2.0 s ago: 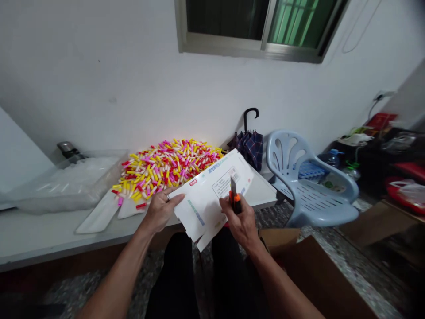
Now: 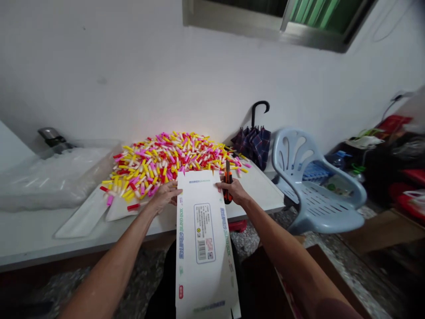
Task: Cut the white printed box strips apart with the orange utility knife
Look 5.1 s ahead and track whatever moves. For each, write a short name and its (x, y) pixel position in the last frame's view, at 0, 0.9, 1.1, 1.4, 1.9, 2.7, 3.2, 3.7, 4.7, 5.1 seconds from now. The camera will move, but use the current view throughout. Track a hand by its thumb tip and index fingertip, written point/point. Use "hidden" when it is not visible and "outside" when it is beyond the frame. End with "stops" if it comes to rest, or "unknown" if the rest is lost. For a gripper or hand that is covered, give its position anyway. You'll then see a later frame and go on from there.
white printed flat cardboard box: (205, 235) (206, 231) (208, 231) (209, 235) (208, 239) (209, 244) (207, 244) (207, 244) (182, 236) (184, 236)
orange and black utility knife: (228, 182) (220, 181) (221, 181) (221, 177) (215, 185) (219, 211) (217, 212) (240, 189) (254, 233) (248, 228)
left hand: (185, 191)/(184, 185) (191, 192)/(192, 188) (192, 193)/(192, 191) (194, 195)/(194, 193) (194, 196)/(193, 195) (200, 222)/(198, 204) (196, 219)/(196, 203) (195, 215)/(196, 201) (219, 205)/(228, 197) (224, 211)/(237, 207)
right hand: (216, 184)/(221, 181) (213, 188)/(219, 185) (213, 188)/(221, 184) (214, 184)/(212, 180) (214, 191)/(214, 190) (220, 211)/(212, 208) (219, 212)/(208, 207) (232, 191)/(234, 193) (252, 235)/(251, 233) (245, 232)/(244, 224)

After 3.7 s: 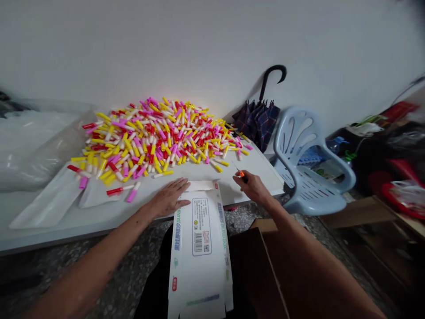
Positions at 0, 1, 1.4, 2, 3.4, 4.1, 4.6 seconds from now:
white printed flat cardboard box: (201, 232) (173, 225) (176, 226) (178, 228) (181, 227) (184, 229) (185, 228)
orange and black utility knife: (242, 175) (251, 222) (245, 216) (245, 211) (256, 219) (245, 207) (243, 206)
left hand: (189, 202)/(190, 186) (216, 191)/(226, 183) (221, 198)/(236, 195) (227, 210)/(231, 206) (229, 208)/(231, 203) (231, 208)/(237, 198) (228, 205)/(233, 202)
right hand: (233, 178)/(234, 179) (250, 225)/(248, 221) (242, 220)/(241, 211) (243, 215)/(244, 210) (255, 225)/(253, 216) (245, 212)/(245, 206) (241, 211)/(246, 209)

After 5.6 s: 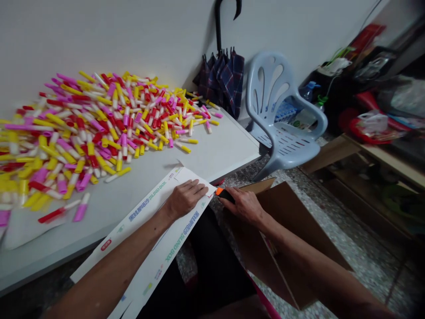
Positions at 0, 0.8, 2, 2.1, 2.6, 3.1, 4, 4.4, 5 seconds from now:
white printed flat cardboard box: (153, 230) (151, 222) (151, 222) (151, 222) (151, 222) (149, 224) (159, 223) (157, 226) (154, 219)
orange and black utility knife: (223, 193) (224, 189) (226, 189) (226, 189) (226, 191) (226, 189) (230, 182) (229, 185) (227, 190)
left hand: (201, 193)/(207, 190) (207, 190)/(212, 187) (205, 189)/(209, 187) (205, 189)/(209, 186) (204, 186)/(209, 186) (206, 186)/(209, 186) (211, 181)/(212, 180) (209, 185)/(210, 186) (206, 190)/(212, 188)
right hand: (220, 199)/(224, 190) (222, 195)/(226, 190) (224, 195)/(227, 189) (227, 198)/(227, 189) (234, 201)/(226, 186) (238, 199)/(229, 186) (244, 193)/(233, 182) (233, 195)/(230, 183) (229, 198)/(226, 185)

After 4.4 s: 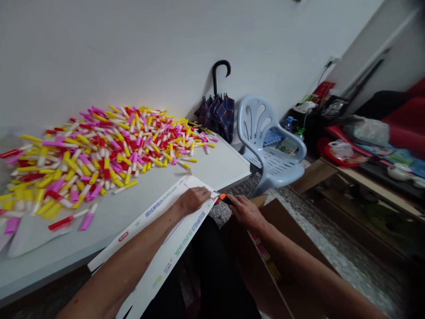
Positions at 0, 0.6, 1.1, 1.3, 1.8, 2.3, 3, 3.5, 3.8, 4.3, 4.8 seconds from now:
white printed flat cardboard box: (159, 236) (159, 227) (157, 226) (157, 226) (157, 226) (157, 228) (155, 232) (154, 232) (156, 232) (158, 232) (164, 227)
orange and black utility knife: (226, 198) (224, 203) (225, 204) (225, 202) (228, 203) (226, 203) (227, 204) (228, 202) (229, 203) (264, 218) (268, 220)
right hand: (229, 207)/(226, 196) (226, 210)/(223, 199) (229, 210)/(225, 200) (228, 210)/(225, 199) (231, 210)/(226, 199) (229, 210)/(226, 198) (230, 212)/(223, 201) (227, 204)/(225, 203) (233, 215)/(226, 198) (271, 217)/(263, 220) (273, 213)/(262, 216)

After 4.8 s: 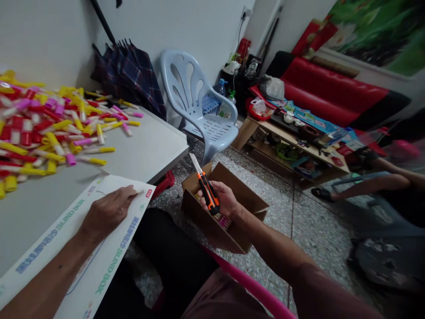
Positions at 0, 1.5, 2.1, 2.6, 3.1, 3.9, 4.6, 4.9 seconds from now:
white printed flat cardboard box: (70, 261) (46, 298) stops
orange and black utility knife: (207, 189) (157, 204) (138, 234) (135, 238) (134, 239) (131, 243) (125, 247) (127, 244)
left hand: (131, 197)/(138, 191) (154, 208)/(156, 202) (144, 233)/(143, 241) (136, 236)/(138, 240) (129, 238)/(138, 244) (135, 240)/(136, 245) (131, 244)/(134, 250) (129, 244)/(136, 246)
right hand: (210, 181)/(201, 187) (162, 207)/(155, 210) (140, 246)/(140, 251) (143, 248)/(133, 246) (143, 248)/(136, 248) (138, 253)/(134, 255) (133, 256)/(133, 261) (135, 251)/(134, 256)

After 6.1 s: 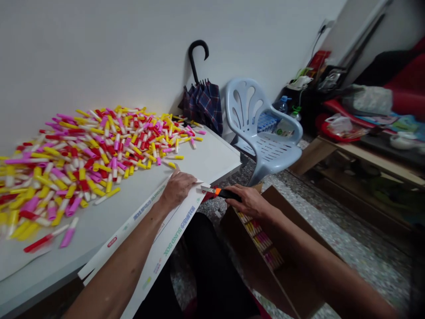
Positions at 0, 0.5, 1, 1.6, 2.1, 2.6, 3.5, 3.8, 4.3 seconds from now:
white printed flat cardboard box: (147, 230) (151, 229) (147, 225) (148, 213) (150, 211) (152, 208) (150, 208) (148, 209) (152, 207)
orange and black utility knife: (224, 193) (225, 193) (225, 198) (223, 202) (222, 201) (236, 197) (215, 194) (219, 191) (221, 196)
left hand: (195, 181)/(198, 181) (195, 186)/(199, 185) (198, 193)/(203, 191) (193, 199)/(203, 193) (192, 209)/(201, 192) (195, 205)/(200, 186) (191, 196)/(201, 192) (190, 196)/(201, 191) (192, 192)/(198, 186)
right hand: (227, 200)/(223, 190) (226, 199)/(225, 188) (226, 204)/(225, 193) (225, 209)/(224, 198) (224, 209)/(221, 197) (235, 203)/(233, 193) (217, 201)/(215, 188) (222, 196)/(220, 186) (222, 202)/(219, 192)

